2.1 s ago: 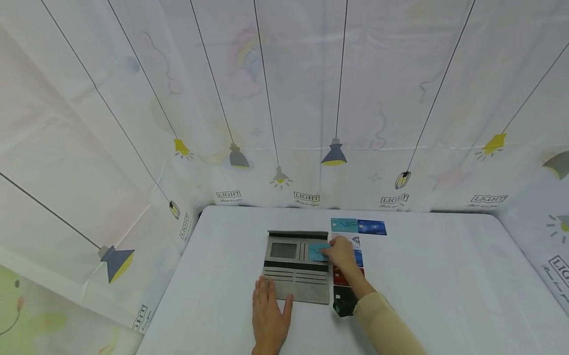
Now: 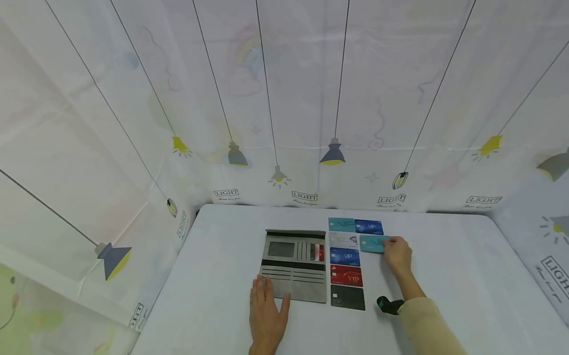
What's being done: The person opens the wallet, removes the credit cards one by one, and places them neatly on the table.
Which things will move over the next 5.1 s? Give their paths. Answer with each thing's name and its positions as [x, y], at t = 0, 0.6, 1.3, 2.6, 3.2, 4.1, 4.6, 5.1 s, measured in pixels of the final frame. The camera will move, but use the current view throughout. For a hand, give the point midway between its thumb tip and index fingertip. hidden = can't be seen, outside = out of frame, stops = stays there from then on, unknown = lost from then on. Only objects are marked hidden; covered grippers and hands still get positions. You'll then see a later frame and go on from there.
right hand: [392, 238] [390, 239] [389, 239] [351, 235] [334, 242] [325, 243] [324, 245] [321, 248]

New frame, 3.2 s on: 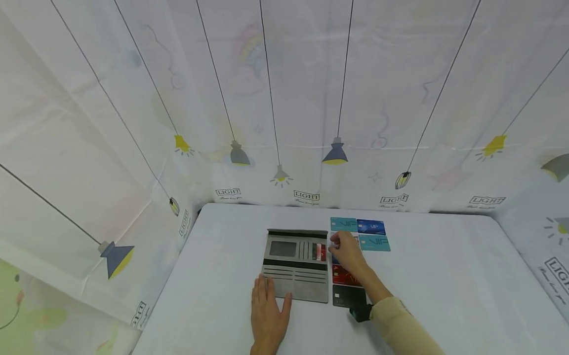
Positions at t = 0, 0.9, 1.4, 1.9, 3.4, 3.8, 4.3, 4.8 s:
white card with red circles: [319, 251] [319, 251] [319, 251] [318, 251] [321, 251] [321, 250] [323, 251] [331, 251]
right hand: [336, 242] [327, 243] [326, 245] [323, 248] [331, 243] [329, 244] [334, 243] [345, 243]

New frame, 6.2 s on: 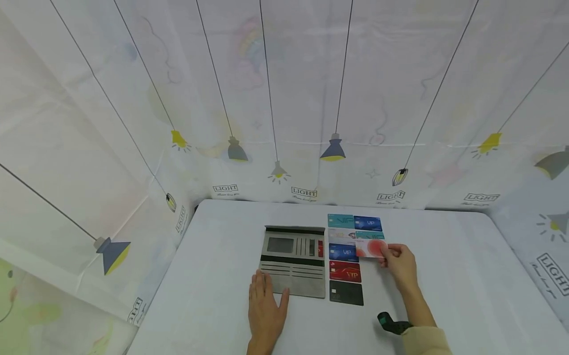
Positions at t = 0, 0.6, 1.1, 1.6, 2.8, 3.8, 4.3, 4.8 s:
right hand: [390, 245] [395, 255] [393, 255] [392, 253] [332, 238] [316, 242] [317, 240] [321, 238]

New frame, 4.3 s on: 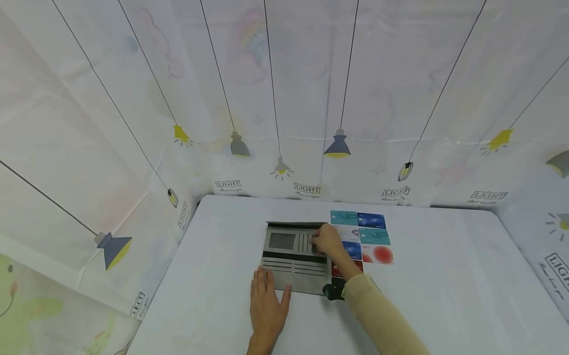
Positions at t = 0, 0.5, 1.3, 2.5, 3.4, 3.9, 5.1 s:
black VIP card: [315, 244] [316, 243] [327, 244] [381, 269] [380, 274] stops
right hand: [320, 237] [323, 235] [342, 235] [400, 262] [401, 269] [380, 249] [328, 239]

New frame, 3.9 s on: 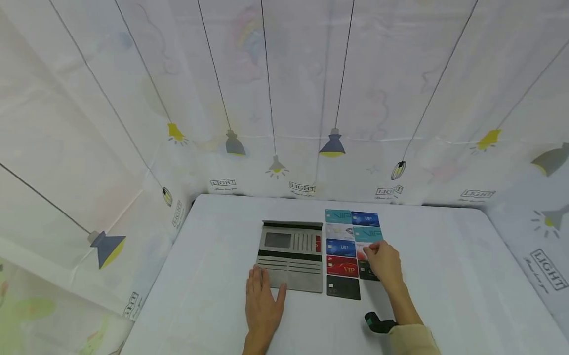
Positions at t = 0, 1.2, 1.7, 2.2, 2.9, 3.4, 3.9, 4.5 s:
red VIP card: [318, 244] [318, 244] [318, 243] [329, 242] [342, 242] [358, 249] [377, 271] [378, 290]
right hand: [374, 247] [323, 237] [325, 235] [339, 234] [359, 235] [376, 243] [393, 265] [397, 281]

